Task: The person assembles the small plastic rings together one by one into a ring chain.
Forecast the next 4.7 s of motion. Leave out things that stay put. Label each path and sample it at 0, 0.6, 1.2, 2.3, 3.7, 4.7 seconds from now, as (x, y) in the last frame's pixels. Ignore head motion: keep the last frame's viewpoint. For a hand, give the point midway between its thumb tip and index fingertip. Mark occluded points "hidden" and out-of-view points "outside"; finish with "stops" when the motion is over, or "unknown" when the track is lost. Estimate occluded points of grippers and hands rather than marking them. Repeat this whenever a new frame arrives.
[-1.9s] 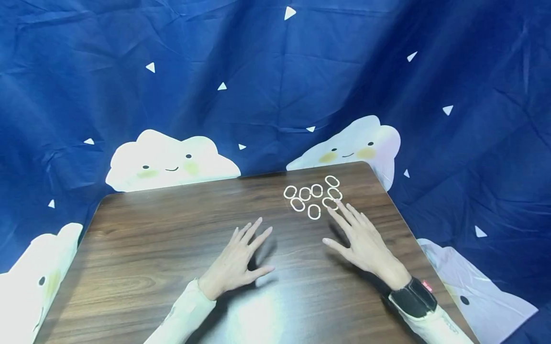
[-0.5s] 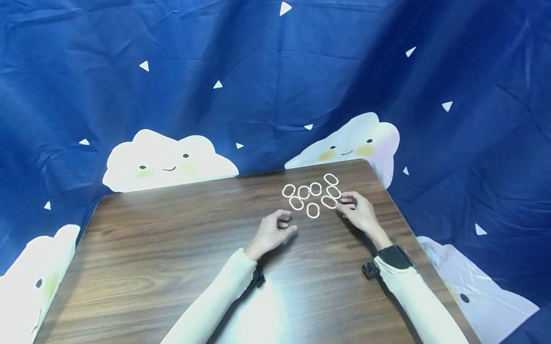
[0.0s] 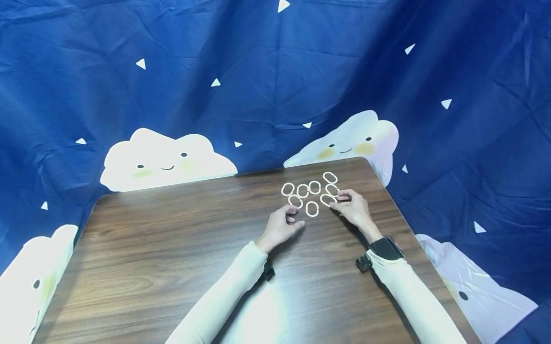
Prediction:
small white plastic ring: (312, 209) (312, 209) (311, 209) (312, 210) (309, 212) (302, 216)
small white plastic ring: (328, 201) (327, 200) (326, 201) (328, 206) (331, 213) (324, 211)
left hand: (307, 215) (313, 210) (316, 208) (320, 209) (313, 207) (306, 212)

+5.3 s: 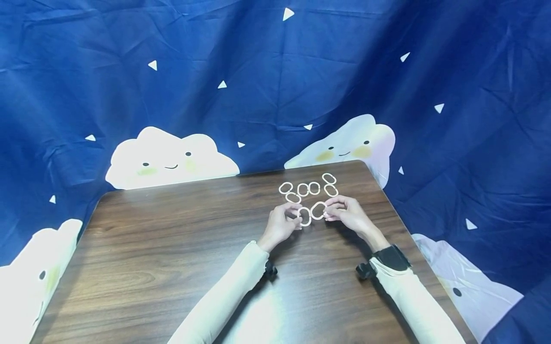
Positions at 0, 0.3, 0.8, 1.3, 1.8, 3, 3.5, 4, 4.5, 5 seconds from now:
small white plastic ring: (304, 217) (306, 218) (308, 219) (307, 218) (308, 218) (305, 229) (306, 231) (303, 233) (302, 236) (301, 238)
small white plastic ring: (319, 210) (315, 211) (312, 211) (311, 211) (312, 210) (312, 213) (308, 217) (307, 219) (305, 223) (304, 223)
right hand: (331, 207) (328, 207) (324, 208) (323, 209) (324, 209) (324, 207) (319, 210) (318, 212) (315, 215) (323, 206)

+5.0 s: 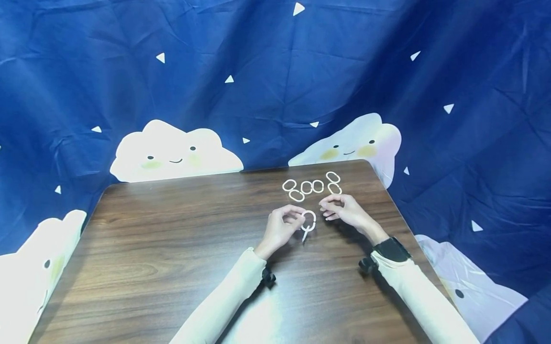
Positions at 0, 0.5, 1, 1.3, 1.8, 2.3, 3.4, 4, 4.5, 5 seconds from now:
small white plastic ring: (334, 188) (334, 188) (334, 188) (334, 188) (334, 189) (333, 189) (332, 203) (329, 209) (326, 213) (320, 217)
right hand: (327, 204) (339, 197) (346, 188) (344, 187) (341, 185) (338, 187) (336, 201) (337, 201) (335, 206) (330, 209)

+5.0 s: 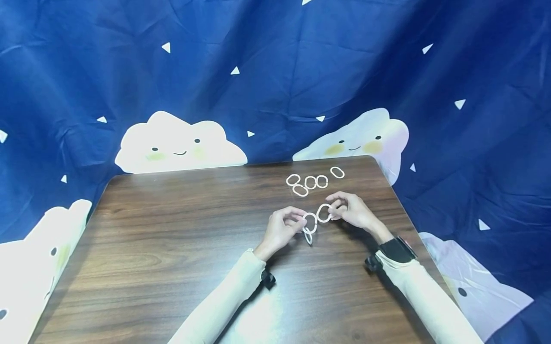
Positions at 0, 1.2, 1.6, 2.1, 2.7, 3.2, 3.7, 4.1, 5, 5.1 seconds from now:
small white plastic ring: (324, 213) (318, 207) (313, 212) (313, 215) (310, 215) (311, 215) (308, 215) (311, 210) (311, 213) (311, 215)
right hand: (334, 205) (331, 202) (327, 208) (325, 211) (323, 212) (323, 212) (321, 213) (324, 206) stops

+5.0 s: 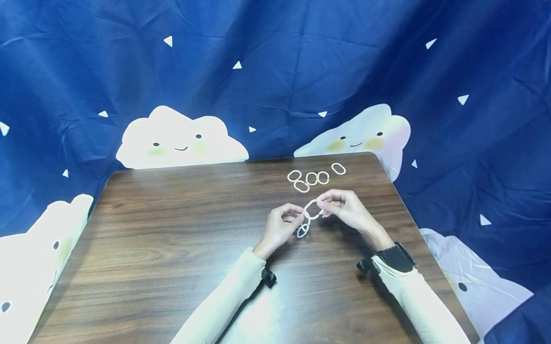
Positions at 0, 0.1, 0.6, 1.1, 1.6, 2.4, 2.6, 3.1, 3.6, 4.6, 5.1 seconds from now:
small white plastic ring: (302, 231) (300, 230) (307, 235) (304, 247) (307, 245) (308, 239) (304, 237) stops
small white plastic ring: (305, 223) (305, 223) (308, 227) (308, 239) (310, 237) (312, 236) (309, 235) stops
small white plastic ring: (313, 209) (313, 211) (312, 217) (310, 227) (314, 225) (315, 223) (312, 223) stops
right hand: (325, 203) (324, 204) (323, 210) (320, 220) (322, 218) (321, 215) (320, 211) (325, 198) (332, 186) (328, 175) (330, 183)

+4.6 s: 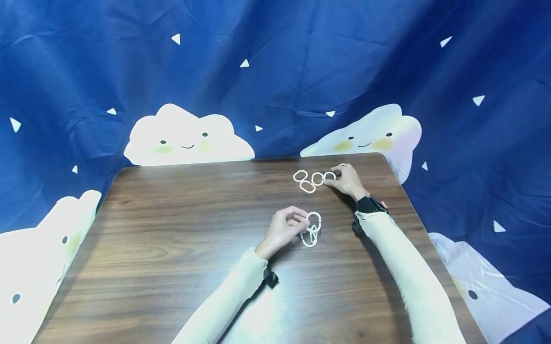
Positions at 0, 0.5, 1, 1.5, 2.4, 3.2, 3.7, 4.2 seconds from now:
small white plastic ring: (330, 178) (331, 184) (334, 191) (329, 201) (327, 206) (322, 214) stops
right hand: (335, 176) (336, 183) (337, 189) (340, 196) (339, 201) (333, 210) (331, 212) (327, 214)

